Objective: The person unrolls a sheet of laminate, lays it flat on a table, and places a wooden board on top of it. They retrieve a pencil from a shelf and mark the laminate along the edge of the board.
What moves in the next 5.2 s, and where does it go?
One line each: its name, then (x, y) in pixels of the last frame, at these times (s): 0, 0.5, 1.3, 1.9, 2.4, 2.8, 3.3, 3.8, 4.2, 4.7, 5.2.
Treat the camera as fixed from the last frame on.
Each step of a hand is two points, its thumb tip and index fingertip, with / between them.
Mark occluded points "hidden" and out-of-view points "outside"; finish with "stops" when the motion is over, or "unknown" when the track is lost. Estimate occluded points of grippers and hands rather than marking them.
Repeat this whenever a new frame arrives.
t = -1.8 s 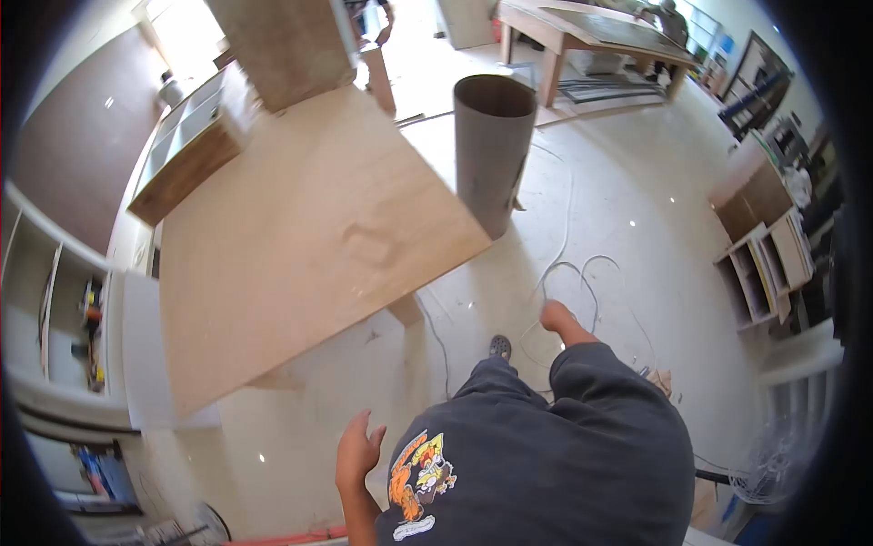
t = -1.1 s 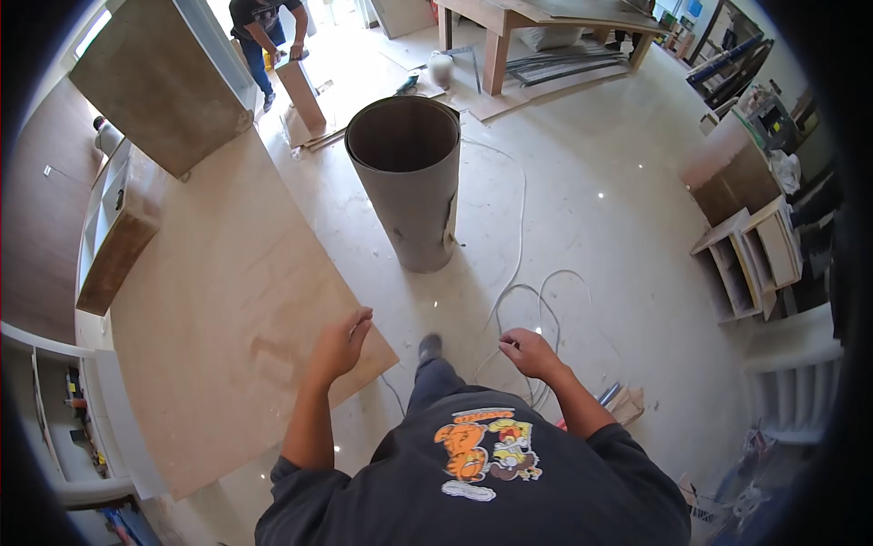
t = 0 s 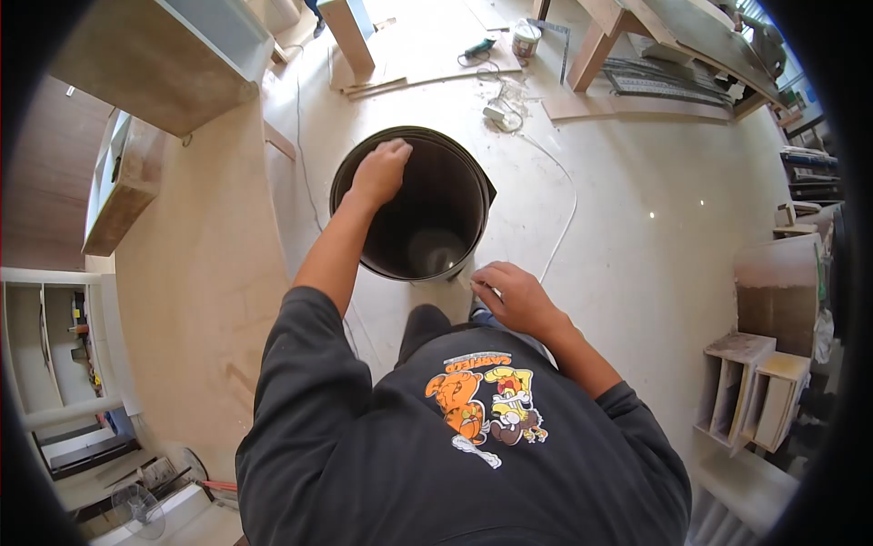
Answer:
brown wood-grain laminate sheet with gray back: (413, 207) (412, 209) (413, 219) (416, 219) (422, 215) (423, 220) (422, 215) (415, 210) (411, 205) (407, 200) (404, 192)
left hand: (404, 160)/(408, 149) (408, 147)/(411, 140) (401, 165)/(398, 164) (381, 182)/(375, 182) (370, 192)/(362, 195) (367, 202)/(361, 207) (358, 205)/(355, 209) (350, 205)/(349, 203) (345, 199)/(346, 194) (326, 202)/(327, 199) (326, 187)/(317, 189)
right hand: (479, 286)/(478, 280) (499, 251)/(497, 245) (476, 210)/(482, 184) (463, 177)/(463, 179) (463, 183)/(473, 168) (473, 188)/(478, 190) (467, 178)/(473, 179) (463, 172)/(468, 174) (457, 164)/(464, 166) (447, 130)/(454, 131) (454, 122)/(451, 123)

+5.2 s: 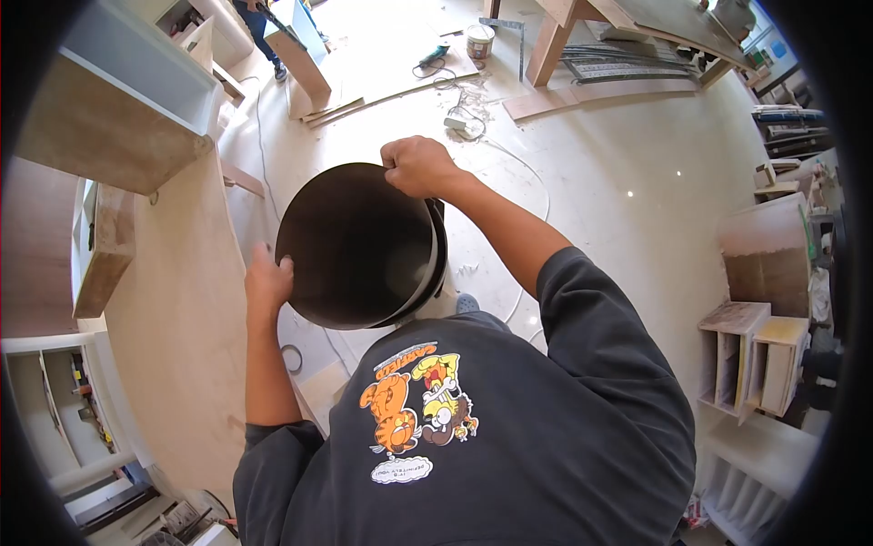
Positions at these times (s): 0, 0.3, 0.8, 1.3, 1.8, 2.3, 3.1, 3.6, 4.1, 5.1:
brown wood-grain laminate sheet with gray back: (360, 248) (355, 246) (360, 254) (327, 230) (305, 215) (303, 216) (332, 198) (196, 156) (153, 538) (215, 510)
left hand: (283, 256)/(276, 259) (282, 249)/(274, 256) (290, 263)/(284, 269) (236, 236)/(230, 242) (170, 224)/(177, 226) (169, 239)/(168, 254) (359, 335)/(277, 309) (242, 333)/(150, 316) unknown
right hand: (396, 174)/(394, 173) (408, 193)/(419, 184) (407, 204)/(420, 204) (394, 138)/(400, 130) (333, 57)/(359, 65) (403, 147)/(388, 153) (417, 166)/(414, 148) (370, 14)/(337, 1) unknown

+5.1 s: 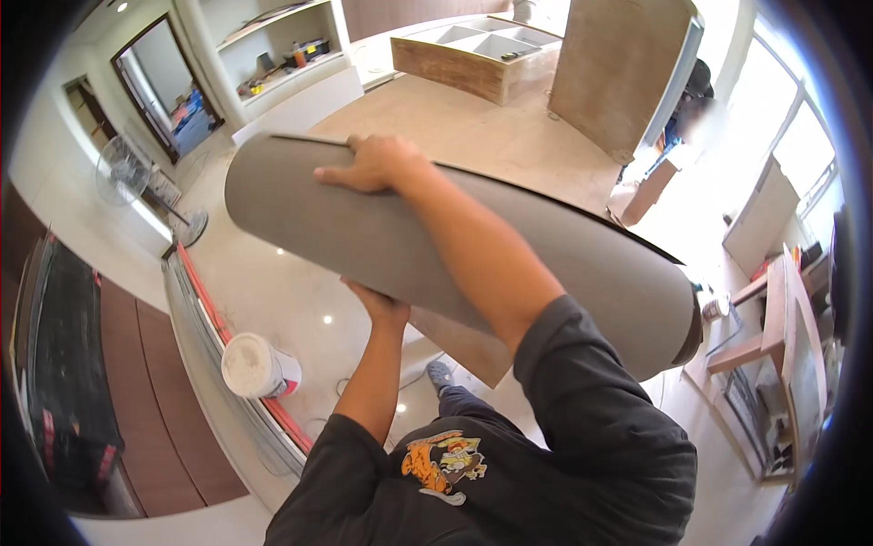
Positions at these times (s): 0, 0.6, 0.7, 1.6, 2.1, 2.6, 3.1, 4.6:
brown wood-grain laminate sheet with gray back: (457, 246) (415, 197) (405, 189) (314, 173) (344, 174) (355, 191) (302, 117) (358, 218)
left hand: (339, 271)/(367, 242) (300, 215)/(329, 208) (292, 210)/(321, 205) (236, 160)/(244, 156) (214, 166)/(227, 158) (216, 183)/(226, 185) (199, 213)/(206, 208) (239, 216)/(232, 199)
right hand: (323, 177)/(362, 148) (302, 130)/(335, 110) (297, 131)/(330, 117) (264, 214)/(275, 170) (311, 248)/(314, 207) (385, 276)/(380, 248) (358, 185)/(342, 170) (445, 378)/(447, 379)

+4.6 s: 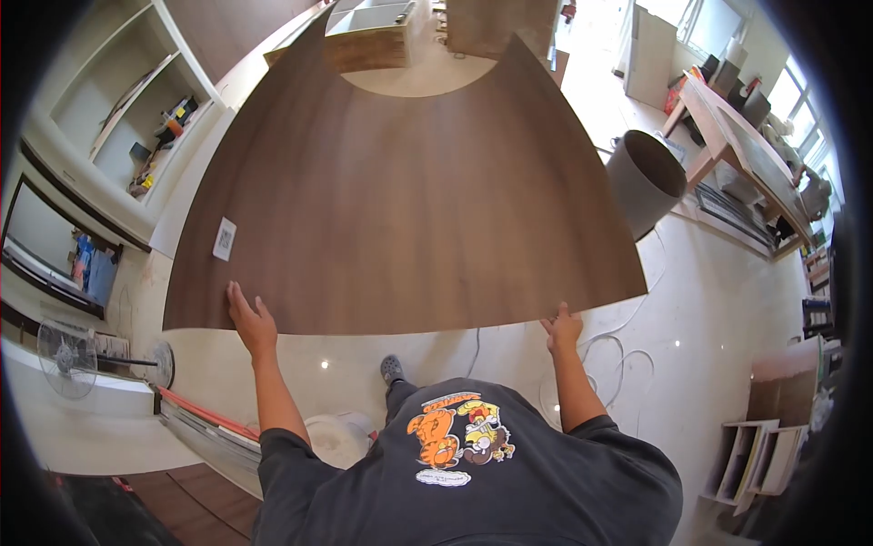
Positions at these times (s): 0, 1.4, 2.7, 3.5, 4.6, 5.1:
brown wood-grain laminate sheet with gray back: (416, 212) (348, 181) (380, 176) (332, 162) (357, 149) (388, 152)
left hand: (260, 298)/(239, 283) (249, 290)/(236, 256) (255, 279)/(235, 253) (234, 270)/(231, 239) (199, 194)/(192, 178) (190, 198)/(173, 180)
right hand: (565, 305)/(563, 305) (531, 282)/(551, 294) (543, 271)/(574, 267) (459, 297)/(462, 247) (309, 272)/(327, 250) (322, 290)/(330, 254)

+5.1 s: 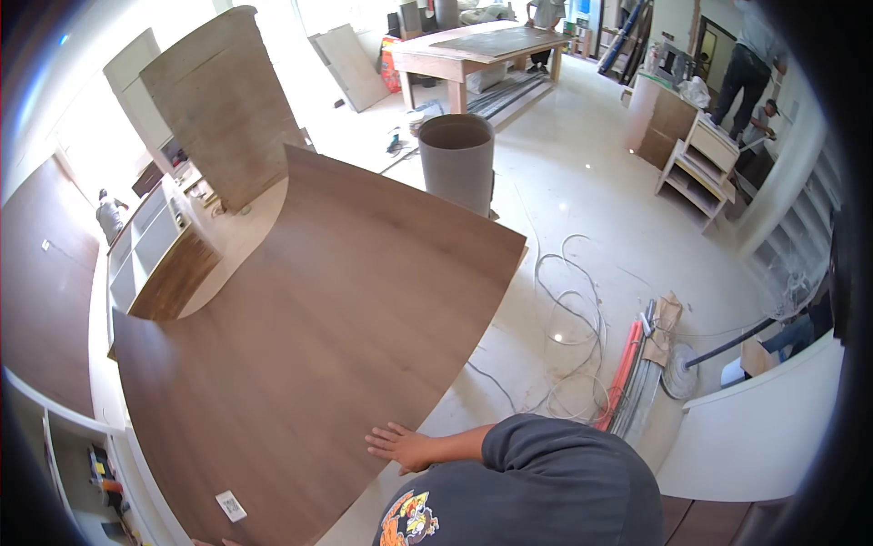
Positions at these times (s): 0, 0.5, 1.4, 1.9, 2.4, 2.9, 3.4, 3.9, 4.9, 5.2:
brown wood-grain laminate sheet with gray back: (314, 334) (332, 336) (233, 441) (204, 438) (180, 436) (123, 407) (121, 341) (139, 340) (147, 289) (148, 285)
left hand: (225, 541)/(193, 543) (247, 542)/(223, 545) outside outside (194, 534)/(202, 534) (145, 459)/(152, 459) (124, 406)/(129, 408) (101, 345)/(105, 346) (99, 293)/(102, 294) (100, 293)/(103, 294)
right hand: (403, 473)/(372, 449) (386, 477)/(370, 448) (330, 466)/(351, 440) (227, 484)/(234, 466) (196, 485)/(214, 472) (133, 436)/(144, 426) (129, 401)/(136, 399) (149, 405)/(155, 396) (129, 377)/(132, 378) (129, 374)/(132, 376)

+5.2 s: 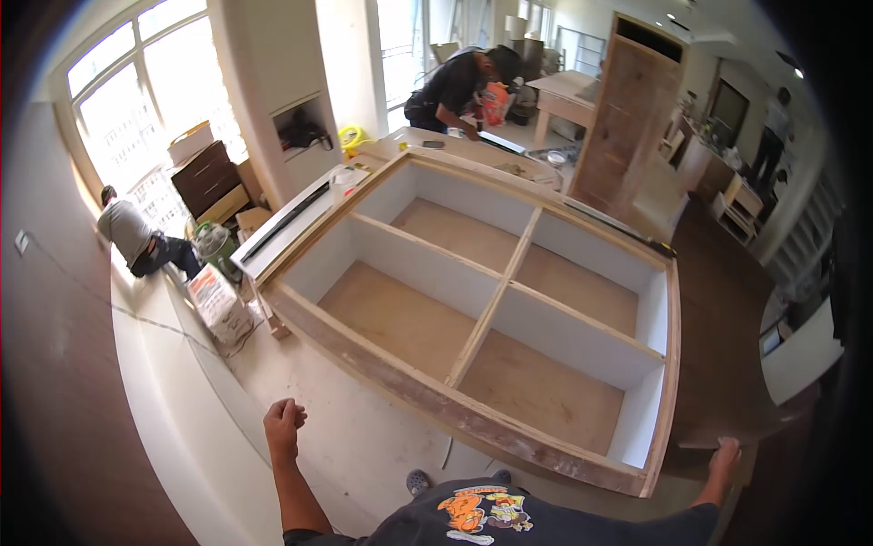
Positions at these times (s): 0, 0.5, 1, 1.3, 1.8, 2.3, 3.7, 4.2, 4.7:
brown wood-grain laminate sheet with gray back: (720, 328) (719, 354) (717, 360) (718, 358) (719, 358) (716, 356) (723, 367) (719, 355) (718, 353)
left hand: (290, 401)/(295, 402) (343, 330)/(345, 329) (536, 245)/(526, 237) (519, 236)/(507, 228) (468, 234)/(460, 229) (450, 235)/(442, 235) (481, 252)/(474, 256) stops
right hand: (724, 443)/(724, 441) (696, 471)/(698, 462) (678, 484)/(684, 469) (675, 485)/(683, 470) (675, 484)/(685, 467) (672, 486)/(682, 469) stops

